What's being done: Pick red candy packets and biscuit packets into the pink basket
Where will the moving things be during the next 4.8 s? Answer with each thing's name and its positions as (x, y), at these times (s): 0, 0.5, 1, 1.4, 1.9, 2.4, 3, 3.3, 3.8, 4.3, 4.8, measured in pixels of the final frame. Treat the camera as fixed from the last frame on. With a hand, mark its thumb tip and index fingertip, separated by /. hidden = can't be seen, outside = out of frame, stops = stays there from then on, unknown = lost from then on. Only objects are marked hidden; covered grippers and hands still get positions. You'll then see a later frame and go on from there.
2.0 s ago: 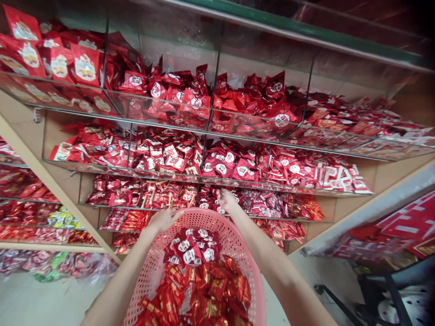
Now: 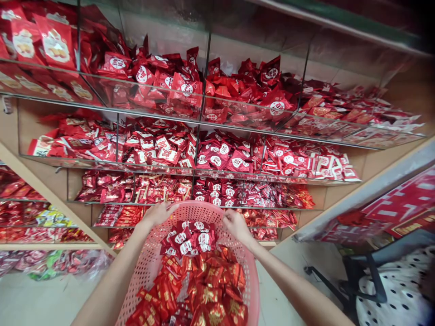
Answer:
pink plastic basket: (191, 266) (193, 259) (195, 250) (195, 252) (195, 252) (194, 255) (191, 264) (192, 263) (192, 261) stops
dark red candy packet with white label: hidden hidden hidden hidden hidden hidden (199, 216) (188, 224) stops
right hand: (223, 218)/(222, 220) (219, 180)/(220, 178) (216, 170)/(216, 174) (216, 176)/(218, 178) (216, 178)/(218, 175) (215, 182)/(217, 175) (199, 221)/(192, 207) (188, 232)/(179, 217) (216, 186)/(211, 183) (216, 189)/(213, 181) (216, 186)/(215, 181)

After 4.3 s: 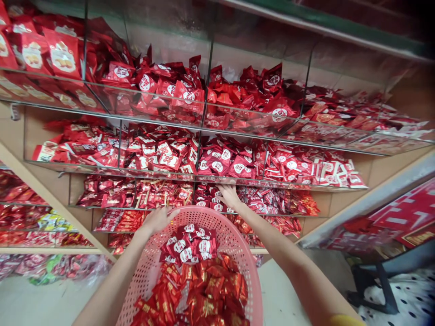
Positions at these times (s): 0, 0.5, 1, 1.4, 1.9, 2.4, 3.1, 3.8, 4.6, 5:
right hand: (218, 194)/(215, 186) (218, 191)/(217, 186) (217, 199)/(215, 197) (218, 203)/(215, 199) (217, 205)/(214, 200) (213, 206)/(213, 204) (215, 202)/(213, 198) (216, 204)/(213, 199) (217, 206)/(214, 201) (202, 208)/(201, 199)

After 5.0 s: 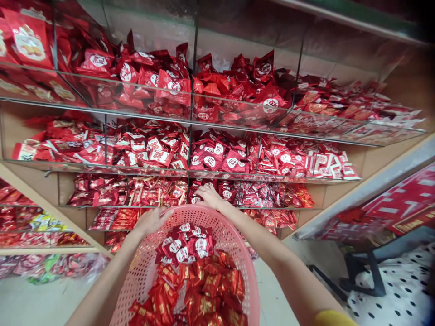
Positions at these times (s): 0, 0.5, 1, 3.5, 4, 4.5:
pink plastic basket: (187, 269) (186, 272) (184, 275) (182, 267) (181, 269) (179, 274)
dark red candy packet with white label: (201, 245) (200, 247) (197, 249) (191, 250) stops
dark red candy packet with white label: (185, 228) (184, 230) (181, 233) (174, 234) stops
left hand: (172, 212)/(167, 216) (170, 214)/(164, 221) (167, 218)/(161, 224) (157, 220)/(152, 227) stops
right hand: (197, 204)/(196, 195) (195, 201)/(196, 193) (197, 206)/(197, 195) (199, 171)/(193, 178) unknown

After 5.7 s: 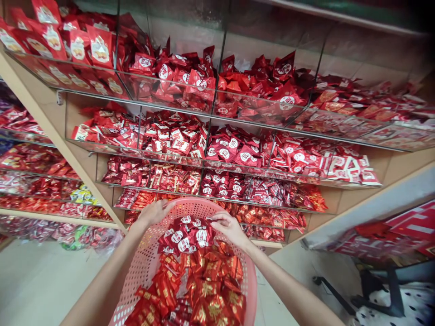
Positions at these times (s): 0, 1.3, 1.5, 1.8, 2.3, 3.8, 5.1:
pink plastic basket: (188, 265) (189, 253) (187, 250) (186, 249) (187, 251) stops
dark red candy packet with white label: hidden hidden hidden hidden (231, 187) (219, 209) (215, 225)
right hand: (213, 224)/(212, 220) (223, 178)/(221, 181) (222, 174)/(222, 178) (221, 174)/(219, 176) (233, 184)/(232, 183) (218, 218)/(215, 200) (216, 181)/(220, 175)

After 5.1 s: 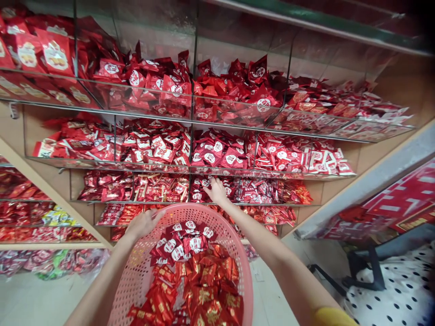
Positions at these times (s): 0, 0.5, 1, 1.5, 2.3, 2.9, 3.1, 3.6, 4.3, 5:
dark red candy packet with white label: (205, 183) (204, 184) (205, 185) (203, 200) (201, 223) (199, 223) (201, 222) (200, 224) (195, 224) (195, 223)
left hand: (164, 212)/(159, 216) (160, 214)/(155, 220) (161, 213)/(155, 219) (162, 211)/(156, 218) (164, 212)/(158, 218) (162, 214)/(157, 219) (163, 212)/(158, 216) (161, 215)/(156, 218) (154, 216)/(150, 222) (156, 215)/(150, 222)
right hand: (205, 187)/(209, 180) (203, 188)/(207, 180) (203, 188)/(205, 179) (203, 202)/(207, 196) (202, 222)/(206, 222) (202, 227)/(208, 225) (209, 229)/(213, 225) (199, 185)/(203, 181) (194, 176)/(198, 177) (207, 195)/(210, 195)

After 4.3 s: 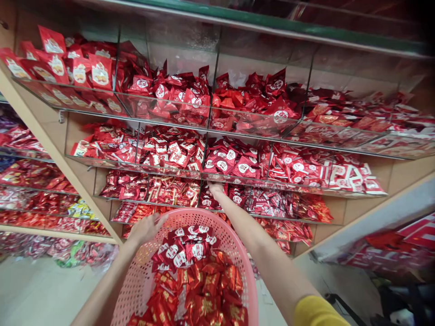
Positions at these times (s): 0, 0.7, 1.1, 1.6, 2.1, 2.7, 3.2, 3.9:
pink plastic basket: (186, 271) (184, 274) (185, 277) (183, 275) (188, 274) (189, 271) (190, 275) (189, 281)
dark red candy packet with white label: hidden (214, 200) (200, 224) (193, 226) (196, 227) (197, 226) (200, 225) (201, 227)
dark red candy packet with white label: hidden hidden hidden hidden hidden (212, 187) (210, 209) (175, 239)
left hand: (165, 217)/(161, 222) (167, 216)/(161, 223) (170, 215)/(163, 222) (167, 217)/(162, 222) (170, 216)/(165, 219) (170, 214)/(164, 218) (177, 212)/(170, 216) (177, 214)/(170, 216)
right hand: (205, 181)/(209, 182) (217, 201)/(221, 202) (204, 222)/(208, 224) (202, 225)/(204, 227) (207, 186)/(208, 188) (217, 188)/(217, 188) (219, 204)/(219, 204) (176, 239)/(177, 238)

